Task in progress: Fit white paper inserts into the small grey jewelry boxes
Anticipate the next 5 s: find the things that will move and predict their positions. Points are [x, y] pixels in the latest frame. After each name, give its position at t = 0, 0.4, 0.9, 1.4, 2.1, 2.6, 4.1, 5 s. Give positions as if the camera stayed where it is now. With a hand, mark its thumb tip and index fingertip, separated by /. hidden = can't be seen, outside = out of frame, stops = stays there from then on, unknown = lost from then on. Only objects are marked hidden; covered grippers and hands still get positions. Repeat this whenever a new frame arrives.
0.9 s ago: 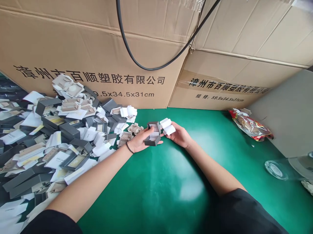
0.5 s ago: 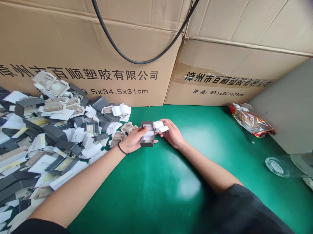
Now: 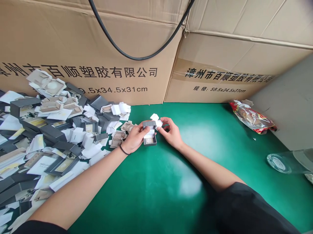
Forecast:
folded white paper insert: [156, 121] [158, 122] [159, 123] [158, 123] [160, 123] [160, 121] [154, 130] [153, 132]
left hand: [151, 127]/[154, 122] [153, 130]/[156, 126] [152, 128]/[155, 127] [150, 126]/[152, 120] [149, 126]/[149, 123] [149, 129]/[151, 120] [151, 136]/[152, 116] [151, 140]/[153, 117]
right hand: [158, 128]/[159, 121] [158, 129]/[159, 119] [159, 128]/[159, 117] [158, 129]/[158, 118] [159, 128]/[159, 118] [160, 127]/[162, 116] [154, 137]/[152, 126] [155, 136]/[154, 135]

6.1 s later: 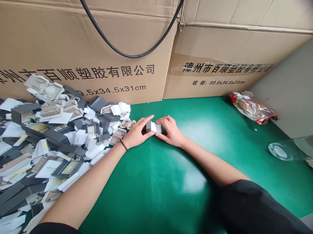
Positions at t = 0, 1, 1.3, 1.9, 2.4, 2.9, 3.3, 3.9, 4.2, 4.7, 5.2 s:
right hand: [156, 133]/[155, 124] [156, 132]/[155, 132] [156, 133]/[154, 132] [155, 135]/[154, 131] [154, 135]/[154, 131] [155, 134]/[154, 129] [155, 134]/[156, 132] [155, 134]/[154, 134] [154, 135]/[154, 133] [156, 137]/[154, 134] [166, 127]/[161, 125]

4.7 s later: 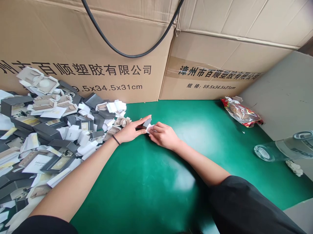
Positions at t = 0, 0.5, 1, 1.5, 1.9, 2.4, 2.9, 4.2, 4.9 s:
small grey jewelry box: [147, 125] [149, 128] [152, 128] [153, 127] [152, 126] [153, 127] [153, 128] [153, 132] [154, 129]
folded white paper insert: [150, 129] [153, 130] [156, 131] [156, 130] [152, 133] [154, 133] stops
left hand: [147, 131]/[150, 116] [148, 131]/[150, 119] [153, 135]/[154, 122] [151, 134]/[157, 123] [148, 130]/[153, 118] [148, 130]/[155, 119] [149, 131]/[156, 120] [150, 133]/[157, 122] [149, 131]/[155, 120]
right hand: [149, 136]/[148, 132] [160, 126]/[156, 124] [151, 136]/[152, 128] [151, 137]/[152, 130] [149, 138]/[150, 133] [151, 138]/[149, 134] [151, 138]/[148, 134] [156, 138]/[159, 141] [151, 139]/[155, 129]

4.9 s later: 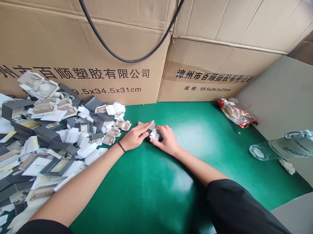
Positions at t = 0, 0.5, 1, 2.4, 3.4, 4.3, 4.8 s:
right hand: [150, 140]/[153, 131] [152, 138]/[152, 132] [153, 138]/[153, 136] [152, 137]/[153, 137] [152, 137]/[152, 136] [155, 141]/[149, 136] unknown

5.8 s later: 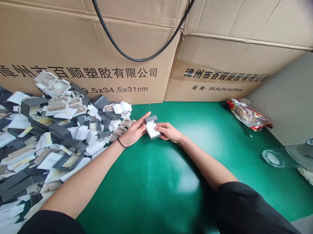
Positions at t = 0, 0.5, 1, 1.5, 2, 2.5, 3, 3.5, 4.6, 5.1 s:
small grey jewelry box: [153, 127] [152, 124] [155, 123] [163, 127] [162, 125] [158, 120] [164, 104] [161, 105] stops
small square white card: hidden hidden hidden hidden hidden [154, 140] [154, 140] [154, 131] [166, 117] [166, 117]
left hand: [148, 123]/[150, 112] [153, 125]/[154, 122] [151, 125]/[154, 119] [155, 135]/[161, 126] [155, 134]/[159, 123] [152, 127]/[153, 116] [158, 106]/[161, 98] [144, 136]/[149, 127] [128, 145]/[135, 147] [122, 138]/[127, 128]
right hand: [154, 127]/[156, 132] [156, 123]/[155, 125] [155, 123]/[155, 127] [158, 124]/[157, 123] [155, 126]/[154, 122] [153, 126]/[152, 124] [163, 108]/[167, 99] [154, 141]/[149, 137] [128, 130]/[124, 128] [121, 133]/[120, 133]

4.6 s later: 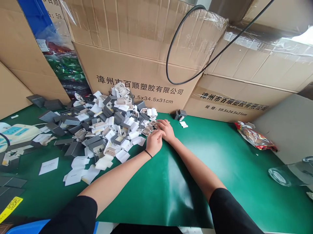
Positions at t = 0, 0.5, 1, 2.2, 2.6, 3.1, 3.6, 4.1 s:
left hand: [159, 134]/[164, 136] [156, 128]/[161, 121] [151, 124]/[157, 115] [176, 134]/[174, 116] [185, 128]/[189, 117] [165, 124]/[166, 118] [160, 131]/[161, 125] [160, 133]/[161, 125]
right hand: [157, 126]/[153, 124] [150, 127]/[149, 128] [148, 118]/[146, 114] [173, 129]/[170, 137] [176, 126]/[176, 129] [178, 127]/[175, 125] [175, 133]/[170, 131] [179, 126]/[180, 135]

